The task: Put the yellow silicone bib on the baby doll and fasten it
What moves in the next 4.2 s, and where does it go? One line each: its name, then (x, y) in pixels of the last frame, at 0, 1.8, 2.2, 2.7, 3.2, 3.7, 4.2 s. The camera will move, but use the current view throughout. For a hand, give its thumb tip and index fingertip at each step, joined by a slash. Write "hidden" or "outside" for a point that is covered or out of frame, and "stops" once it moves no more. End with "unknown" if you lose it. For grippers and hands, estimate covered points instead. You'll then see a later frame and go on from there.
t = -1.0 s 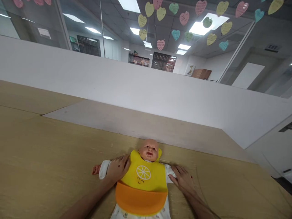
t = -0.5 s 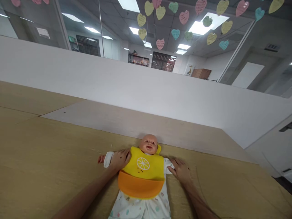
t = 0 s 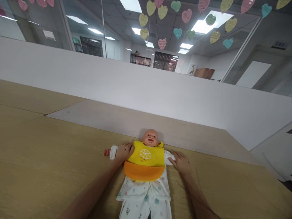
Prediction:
left hand: (132, 146)/(133, 147) (137, 143)/(141, 142) (140, 142)/(144, 140) (138, 146)/(138, 142) (137, 151)/(138, 139) (138, 144)/(139, 141) (136, 145)/(137, 146)

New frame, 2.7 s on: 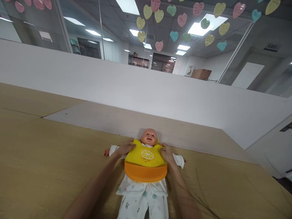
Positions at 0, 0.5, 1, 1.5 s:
right hand: (162, 149)/(159, 145) (162, 161)/(161, 148) (162, 161)/(160, 150) unknown

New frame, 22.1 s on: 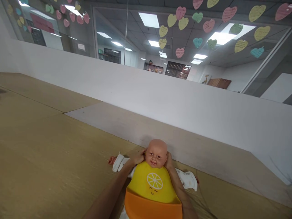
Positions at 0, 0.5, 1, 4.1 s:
yellow silicone bib with orange pocket: hidden (152, 191) (151, 191) (151, 183)

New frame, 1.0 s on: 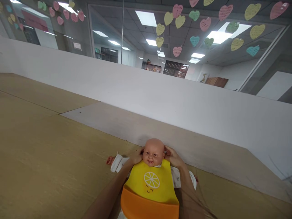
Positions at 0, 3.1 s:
yellow silicone bib with orange pocket: (150, 190) (150, 182)
left hand: (147, 155)/(150, 152) (144, 150)/(148, 145)

